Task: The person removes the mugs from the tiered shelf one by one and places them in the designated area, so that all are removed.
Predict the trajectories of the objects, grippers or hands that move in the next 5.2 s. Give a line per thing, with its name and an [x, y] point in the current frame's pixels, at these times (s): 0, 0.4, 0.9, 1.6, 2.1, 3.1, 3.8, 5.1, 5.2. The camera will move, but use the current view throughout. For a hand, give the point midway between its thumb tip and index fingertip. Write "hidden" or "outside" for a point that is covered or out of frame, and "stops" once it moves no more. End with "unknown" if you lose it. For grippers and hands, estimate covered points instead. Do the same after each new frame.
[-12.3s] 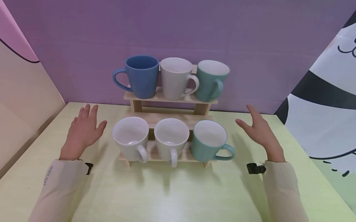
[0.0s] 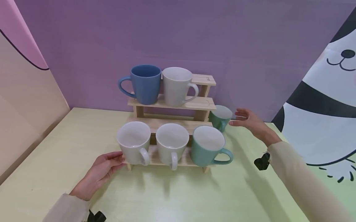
teal mug with white interior: [207, 146] [207, 146] [207, 146] [207, 146] [207, 146] [207, 146] [208, 146] [219, 146] [220, 146]
right hand: [238, 115] [237, 119] [234, 122] [226, 128] [219, 132] [214, 137] [214, 137] [226, 137] [227, 137]

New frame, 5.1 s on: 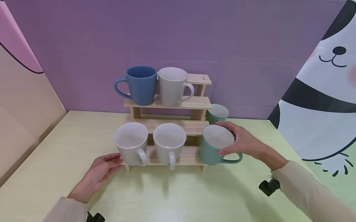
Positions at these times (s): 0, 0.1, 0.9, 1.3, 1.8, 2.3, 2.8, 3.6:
teal mug with white interior: [216, 145] [218, 145] [230, 143] [236, 140] [240, 137] [242, 134] [243, 130] [245, 124]
right hand: [222, 136] [223, 136] [236, 134] [241, 132] [245, 129] [247, 126] [248, 122] [249, 116]

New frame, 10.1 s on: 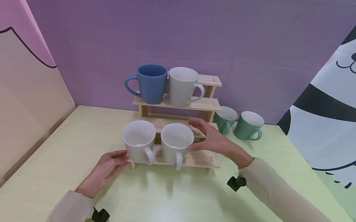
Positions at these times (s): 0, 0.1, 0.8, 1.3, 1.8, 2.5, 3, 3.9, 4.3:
white mug: [177, 144] [177, 144] [177, 144] [177, 144] [178, 144] [190, 144] [202, 146] [223, 147] [234, 146]
right hand: [195, 133] [192, 133] [183, 135] [182, 134] [184, 135] [196, 135] [208, 137] [229, 137] [240, 136]

